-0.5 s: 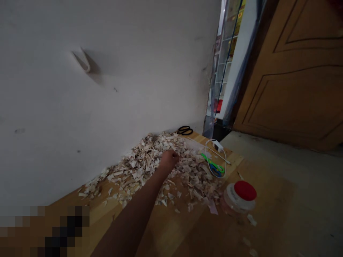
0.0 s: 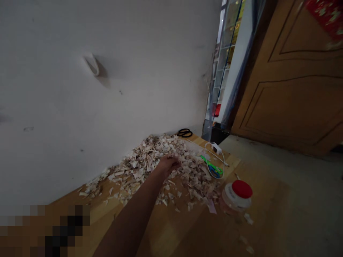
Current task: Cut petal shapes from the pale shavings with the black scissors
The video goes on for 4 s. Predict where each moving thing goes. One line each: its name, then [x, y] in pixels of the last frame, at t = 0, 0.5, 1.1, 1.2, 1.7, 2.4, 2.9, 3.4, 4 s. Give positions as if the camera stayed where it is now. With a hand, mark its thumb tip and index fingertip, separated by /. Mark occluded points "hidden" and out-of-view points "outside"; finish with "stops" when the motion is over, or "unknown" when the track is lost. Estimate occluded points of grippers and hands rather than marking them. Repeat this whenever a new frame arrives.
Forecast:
black scissors: hidden [211, 228] [166, 249] [166, 250] [164, 254] [162, 252] outside outside outside
pale translucent shaving: [176, 163] [178, 202] outside outside outside outside outside outside outside
left hand: [181, 158]/[175, 159] [179, 205]/[174, 214] outside outside outside outside outside outside outside

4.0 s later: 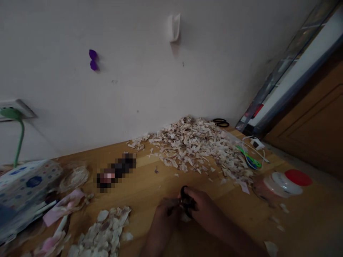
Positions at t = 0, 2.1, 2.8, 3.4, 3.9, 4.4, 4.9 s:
black scissors: [185, 201] [201, 205] [186, 198] [197, 196] [205, 195] [180, 179] [182, 167]
pale translucent shaving: [183, 212] [181, 202] [181, 203] [173, 189] [187, 185] [175, 181] [163, 178]
left hand: [182, 205]/[186, 214] [179, 199]/[181, 205] [177, 200]/[180, 204] [167, 193]/[168, 189] [170, 193]/[169, 186] [178, 191]/[181, 185] [175, 188]/[176, 183]
right hand: [189, 208]/[181, 200] [194, 215]/[194, 199] [180, 202]/[181, 202] unknown

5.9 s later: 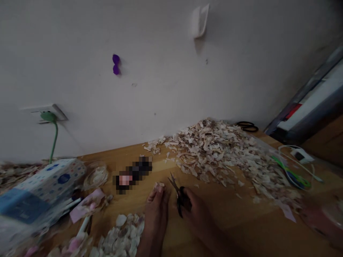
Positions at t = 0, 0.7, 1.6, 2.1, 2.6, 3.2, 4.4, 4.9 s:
left hand: [162, 187]/[159, 186] [164, 188]/[162, 187] [166, 188]/[166, 189] unknown
right hand: [178, 202]/[177, 197] [177, 208]/[179, 207] [182, 207]/[179, 205] [182, 207]/[177, 200] stops

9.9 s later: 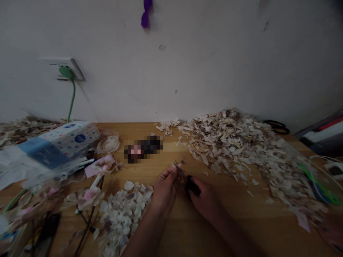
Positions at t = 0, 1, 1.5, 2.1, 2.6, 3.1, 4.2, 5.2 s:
black scissors: [187, 181] [187, 181] [187, 181] [187, 181] [187, 182] [188, 181] [187, 183] [199, 182]
left hand: [177, 169]/[178, 173] [177, 169]/[175, 169] [178, 169]/[176, 170] [176, 168]/[176, 170] [175, 169]/[175, 169] [176, 170]/[174, 169] [174, 168]/[173, 167] [172, 168]/[168, 168]
right hand: [189, 189]/[185, 183] [190, 189]/[185, 184] [189, 189]/[185, 184] [189, 189]/[184, 184] [189, 189]/[185, 184] [190, 186]/[186, 188] [185, 189]/[185, 188] [195, 184]/[190, 178]

